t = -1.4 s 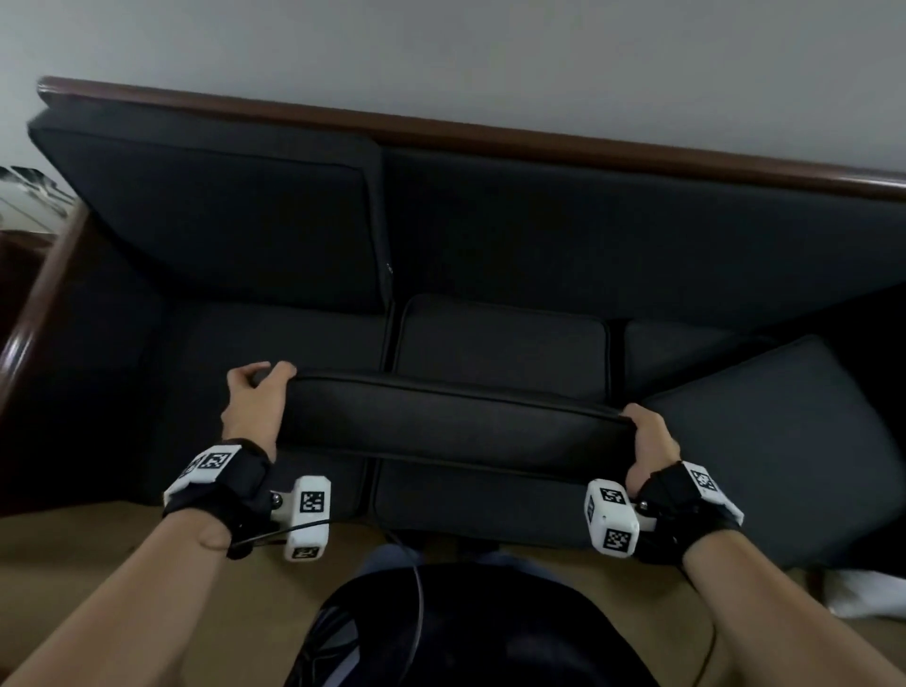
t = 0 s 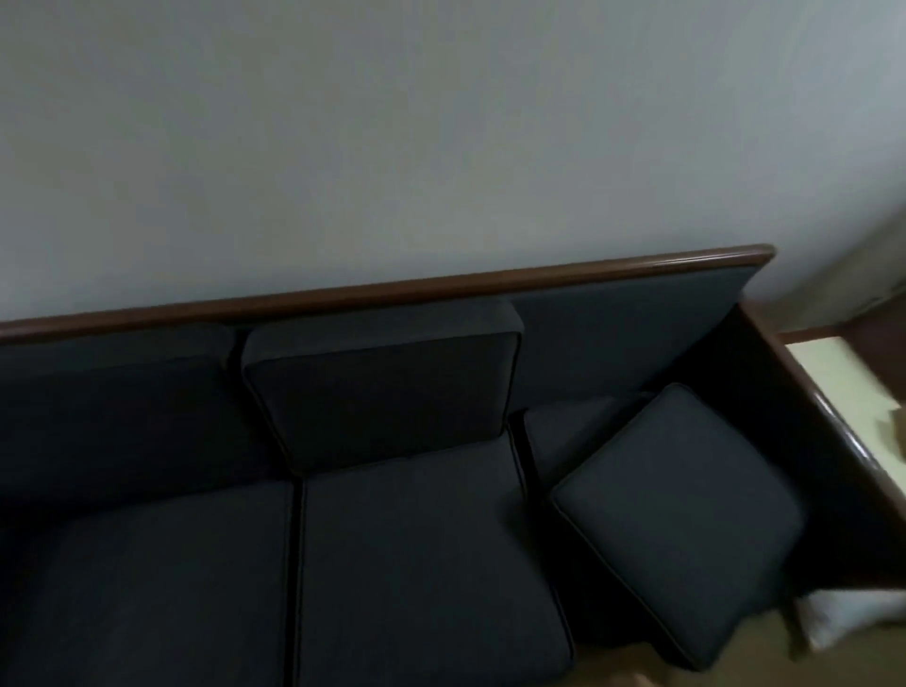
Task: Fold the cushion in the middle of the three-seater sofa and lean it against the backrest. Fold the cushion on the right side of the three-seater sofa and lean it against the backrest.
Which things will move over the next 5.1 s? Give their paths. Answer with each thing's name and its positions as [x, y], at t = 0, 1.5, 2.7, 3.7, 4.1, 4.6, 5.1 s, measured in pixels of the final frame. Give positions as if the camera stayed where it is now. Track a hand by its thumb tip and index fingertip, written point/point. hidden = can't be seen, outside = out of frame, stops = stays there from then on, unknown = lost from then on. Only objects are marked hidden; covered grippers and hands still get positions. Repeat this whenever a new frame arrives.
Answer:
dark gray back cushion: [679, 517] [679, 517] [677, 505] [734, 453] [728, 432] [737, 429] [727, 455]

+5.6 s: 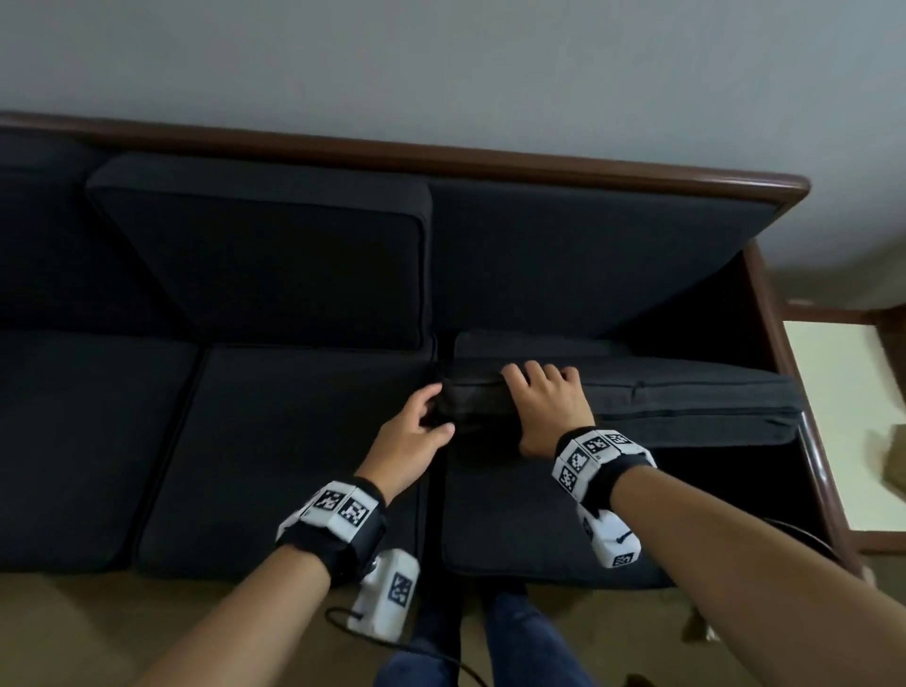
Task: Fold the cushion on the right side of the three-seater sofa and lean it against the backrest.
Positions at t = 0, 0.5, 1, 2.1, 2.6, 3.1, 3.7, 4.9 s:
dark gray back cushion: [616, 401] [570, 463] [550, 420] [551, 450] [614, 429] [609, 452] [637, 380] [624, 276]
left hand: [451, 421]/[441, 379] [457, 535]/[434, 401] [447, 534]/[460, 347] [474, 473]/[444, 413] [681, 392]/[665, 350] [433, 387]/[399, 393] [484, 309]/[460, 328] unknown
right hand: [523, 448]/[511, 377] [611, 524]/[587, 417] [682, 498]/[680, 352] [643, 352]/[643, 354] [727, 346]/[722, 377] [810, 434]/[783, 457] [821, 373]/[819, 381] unknown

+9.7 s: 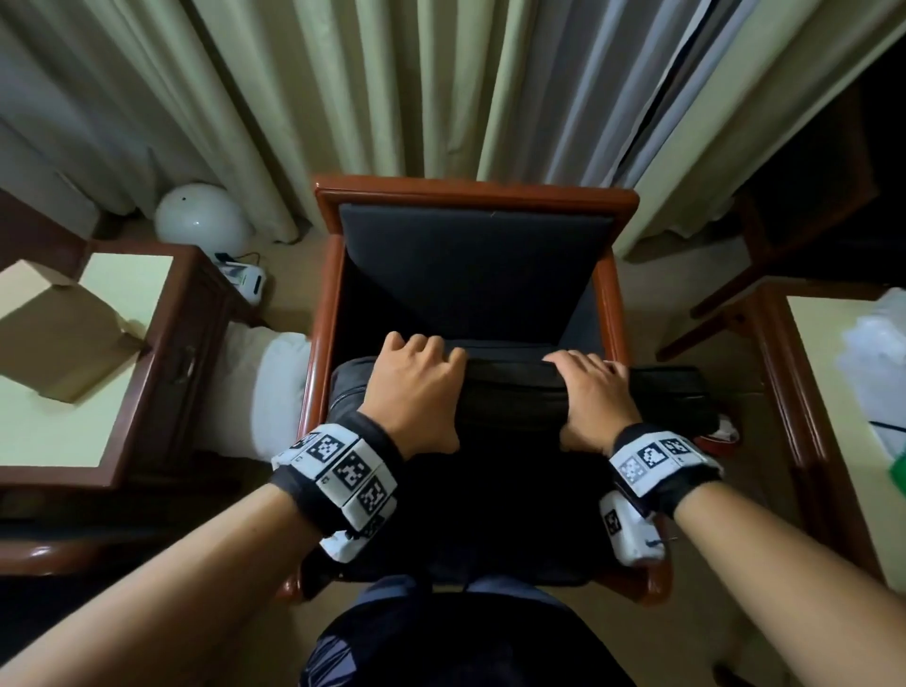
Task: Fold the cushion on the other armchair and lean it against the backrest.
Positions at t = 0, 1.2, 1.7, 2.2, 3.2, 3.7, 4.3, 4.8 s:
dark gray zippered cushion: [510, 418] [437, 349] [515, 344] [570, 348] [473, 351] [482, 398] [481, 388] [477, 361]
left hand: [454, 442]/[450, 369] [510, 393]/[511, 314] [419, 383]/[389, 276] [484, 386]/[460, 277] [559, 395]/[556, 329] [352, 345]/[332, 355] [338, 353]/[330, 359] [357, 347]/[339, 368]
right hand: [559, 437]/[541, 364] [546, 411]/[578, 310] [619, 404]/[651, 321] [554, 403]/[576, 311] [608, 393]/[636, 341] [625, 380]/[614, 395] [629, 395]/[627, 388] [607, 354]/[605, 372]

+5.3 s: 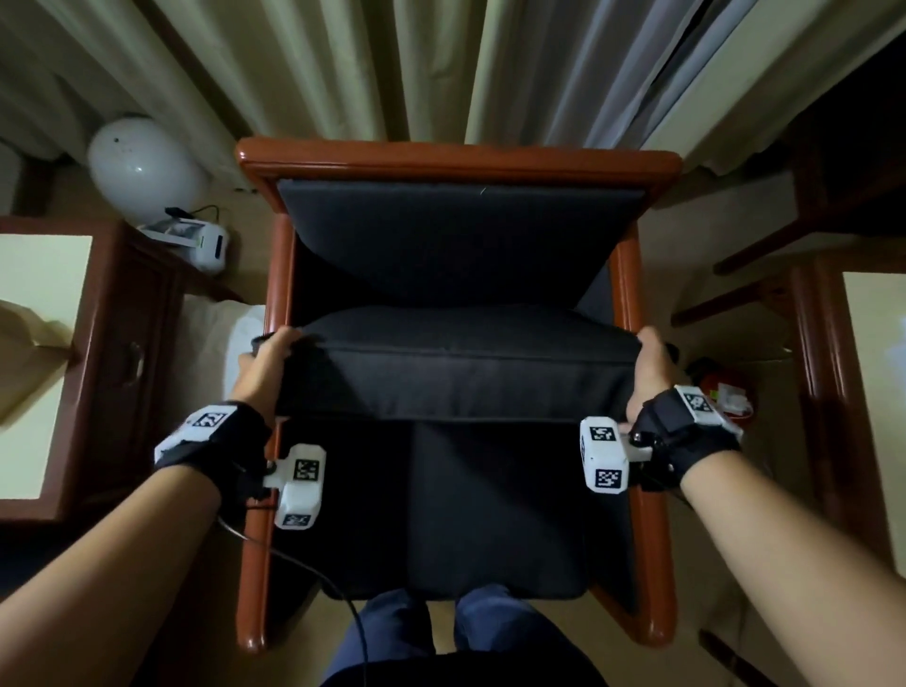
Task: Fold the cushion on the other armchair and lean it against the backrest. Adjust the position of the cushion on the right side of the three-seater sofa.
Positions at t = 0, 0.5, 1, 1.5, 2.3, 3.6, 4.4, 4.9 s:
dark gray zippered cushion: [460, 365] [459, 261] [426, 276] [426, 276] [426, 276] hidden hidden hidden
left hand: [301, 329]/[292, 345] [323, 209]/[290, 215] [315, 272]/[260, 246] unknown
right hand: [644, 323]/[627, 347] [595, 217]/[624, 233] [591, 282]/[648, 270] unknown

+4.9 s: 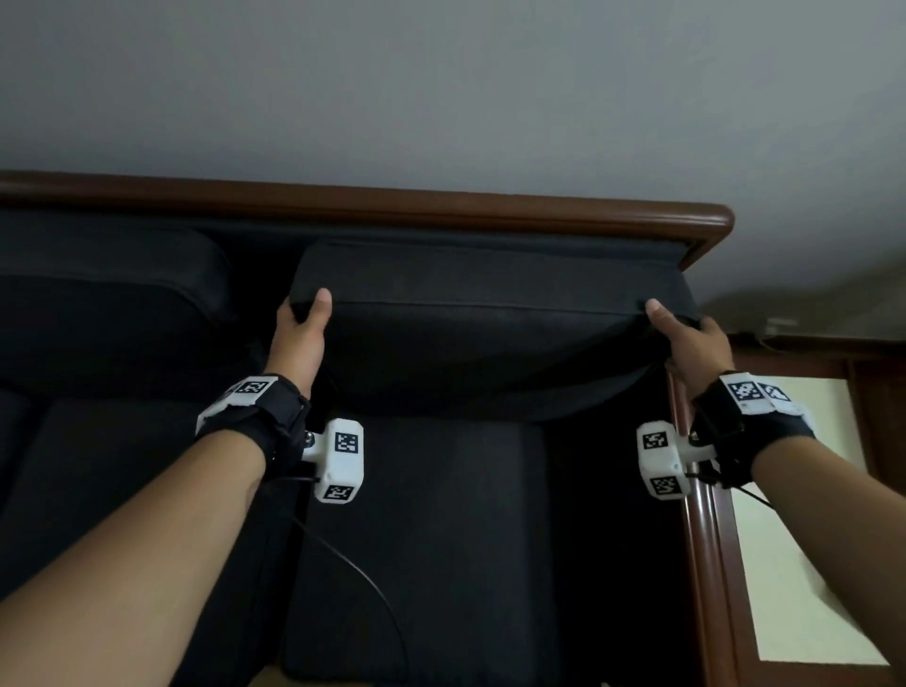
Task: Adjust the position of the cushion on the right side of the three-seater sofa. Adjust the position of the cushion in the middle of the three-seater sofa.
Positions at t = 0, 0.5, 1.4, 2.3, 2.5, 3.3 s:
dark gray back cushion: [110, 305] [110, 305] [110, 305] [110, 305] [110, 305] [88, 307]
dark gray back cushion: [488, 326] [459, 337] stops

